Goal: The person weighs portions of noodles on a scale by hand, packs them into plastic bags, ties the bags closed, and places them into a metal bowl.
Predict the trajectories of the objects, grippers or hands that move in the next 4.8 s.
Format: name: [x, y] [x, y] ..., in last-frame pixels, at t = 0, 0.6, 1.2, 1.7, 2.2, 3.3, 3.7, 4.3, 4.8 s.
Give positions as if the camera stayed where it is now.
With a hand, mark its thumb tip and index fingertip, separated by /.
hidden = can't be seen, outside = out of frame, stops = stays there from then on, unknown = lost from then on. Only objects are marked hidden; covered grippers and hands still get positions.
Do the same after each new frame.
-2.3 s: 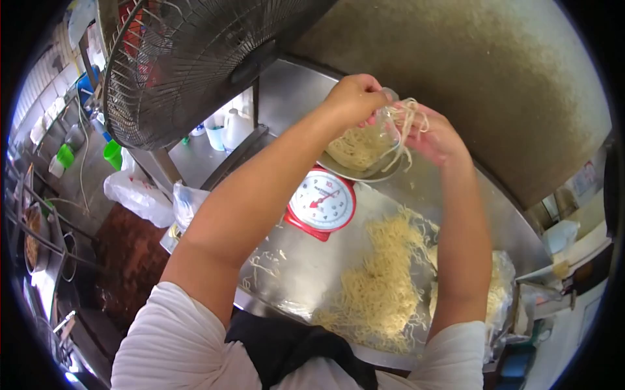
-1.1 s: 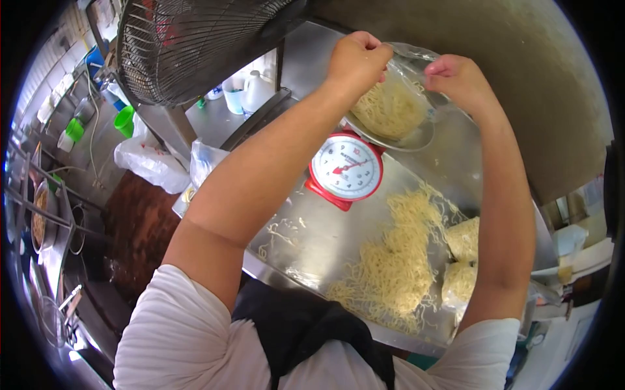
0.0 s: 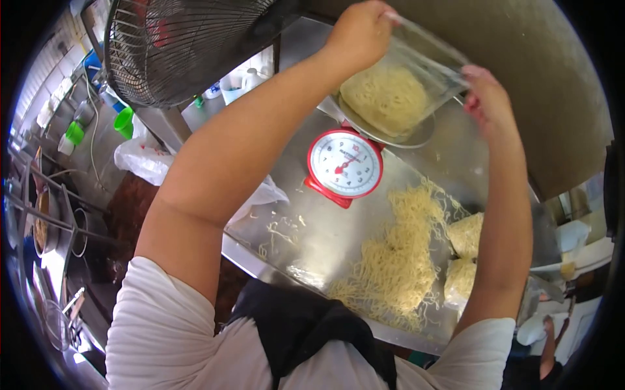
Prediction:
clear plastic bag of noodles: [386, 97] [375, 240] [327, 268] [318, 263] [315, 260] [314, 250] stops
left hand: [392, 24]/[395, 25] [360, 168]/[362, 171] [315, 258]/[317, 243] [324, 255]/[324, 239] [335, 250]/[335, 230] [324, 250]/[332, 232] [326, 253]/[335, 234] [318, 261]/[312, 267] [321, 244]/[326, 235]
right hand: [469, 75]/[463, 71] [463, 188]/[456, 182] [312, 264]/[328, 240] [329, 246]/[329, 241] [342, 221]/[333, 227] [324, 263]/[330, 256] [321, 257]/[311, 253] [306, 268]/[304, 278] [335, 236]/[331, 241]

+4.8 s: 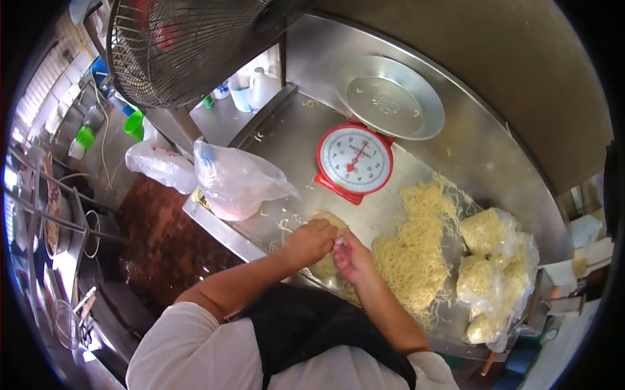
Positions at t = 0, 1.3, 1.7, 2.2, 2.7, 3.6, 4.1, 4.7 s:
clear plastic bag of noodles: [328, 246] [325, 239] [326, 240] [327, 239] [329, 238] [278, 374] outside hidden
left hand: [331, 241]/[336, 231] [320, 245]/[319, 246] [325, 242]/[317, 237] [328, 245]/[323, 254] [327, 249]/[331, 242] [258, 365]/[262, 364] unknown
right hand: [346, 233]/[341, 237] [324, 247]/[325, 240] [326, 249]/[328, 239] [330, 248]/[330, 243] [327, 254]/[328, 254] [289, 370]/[256, 345] outside [315, 382]/[311, 368]

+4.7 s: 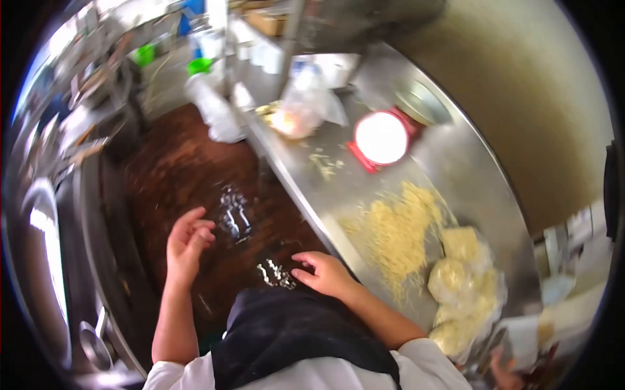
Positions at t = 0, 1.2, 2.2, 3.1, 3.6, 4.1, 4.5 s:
clear plastic bag of noodles: [450, 282] [458, 252] [414, 79] [421, 91] [416, 92] [423, 103] [426, 96]
left hand: [205, 231]/[201, 211] [349, 176]/[354, 172] [417, 87]/[416, 80] [432, 89]/[428, 88] [421, 59]/[420, 58] [425, 82]/[426, 84] [445, 71]/[446, 74]
right hand: [296, 274]/[296, 260] [490, 245]/[490, 246] [446, 73]/[446, 74] [452, 70]/[461, 63] [430, 82]/[428, 81] [436, 91]/[437, 89] [457, 62]/[458, 60]

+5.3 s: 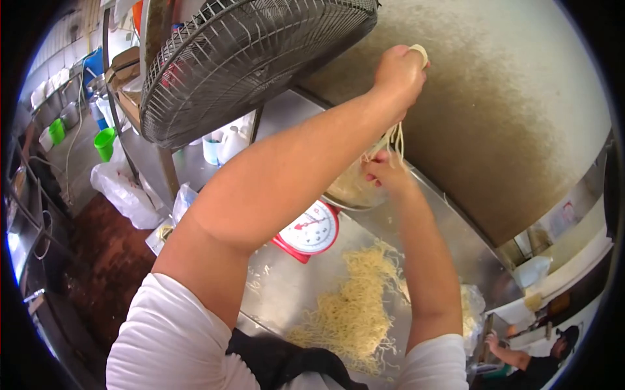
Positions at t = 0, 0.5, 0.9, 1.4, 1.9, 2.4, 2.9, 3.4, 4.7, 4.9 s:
clear plastic bag of noodles: [353, 183] [341, 176] [339, 169] [345, 171] [344, 170] [345, 164] [357, 181] [359, 188] [356, 188] [343, 175]
handful of noodle strands: [408, 88] [348, 160] [388, 115] [350, 306] hidden hidden hidden hidden hidden hidden
handful of noodle strands: hidden hidden hidden hidden hidden hidden [381, 137] [428, 89] [378, 169] [402, 159]
left hand: [419, 61]/[425, 66] [358, 159]/[351, 152] [406, 113]/[400, 130] [339, 311]/[353, 307] [360, 233]/[361, 227] [351, 203]/[343, 191] [376, 145]/[378, 141] [424, 94]/[433, 100] [373, 179]/[379, 171] [398, 171]/[410, 160]
right hand: [361, 165]/[365, 167] [367, 171]/[368, 169] [367, 171]/[370, 169] [378, 176]/[375, 169] [381, 188]/[379, 186] [373, 167]/[373, 160] [386, 136]/[384, 133] [362, 159]/[361, 160] [373, 176]/[373, 172] [371, 181]/[370, 178]

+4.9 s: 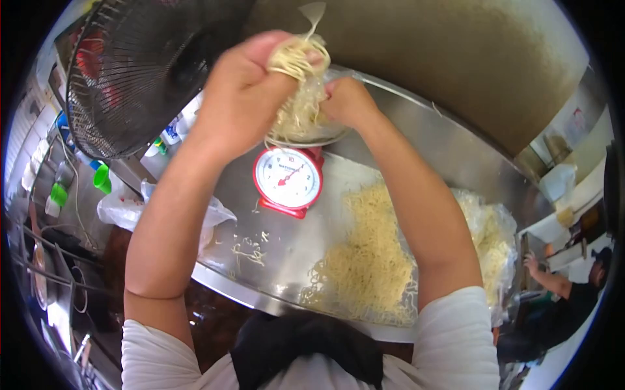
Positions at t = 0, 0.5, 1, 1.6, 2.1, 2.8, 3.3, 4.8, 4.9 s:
handful of noodle strands: [298, 58] [99, 149] [329, 260] hidden hidden hidden hidden hidden hidden
left hand: [296, 74]/[314, 56] [83, 161]/[116, 93] [321, 262]/[327, 250] [305, 290]/[304, 274] [311, 289]/[300, 276] [314, 288]/[300, 277] [315, 287]/[301, 277] [300, 195]/[305, 176] [302, 169]/[307, 148]
right hand: [325, 108]/[326, 105] [326, 102]/[323, 93] [338, 81]/[337, 72] [382, 241]/[382, 240] [393, 291]/[391, 288] [406, 296]/[402, 292] [407, 297]/[405, 292] [320, 326]/[325, 314] [321, 327]/[327, 316]

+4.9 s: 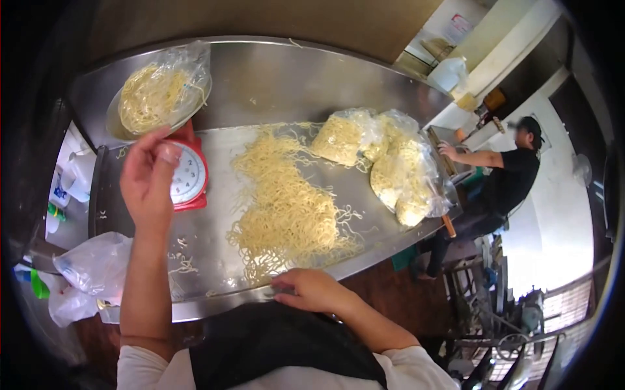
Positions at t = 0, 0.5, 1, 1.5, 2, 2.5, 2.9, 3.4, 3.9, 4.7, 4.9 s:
clear plastic bag of noodles: [156, 96] [174, 87] [148, 99] [144, 106] [146, 102] [136, 97] [156, 104] [245, 269] [233, 273] [232, 275] [240, 277]
left hand: [167, 152]/[165, 129] [170, 84]/[163, 62] [112, 82]/[112, 81] [123, 78]/[122, 77] [120, 104]/[118, 82] [102, 46]/[113, 39] unknown
right hand: [280, 299]/[278, 285] [281, 287]/[278, 273] [194, 84]/[198, 88] [166, 83]/[167, 72] [181, 84]/[194, 49] [207, 5]/[206, 9] outside [301, 226]/[298, 220] [236, 277]/[231, 252] [217, 234]/[210, 245] [212, 241]/[210, 254]

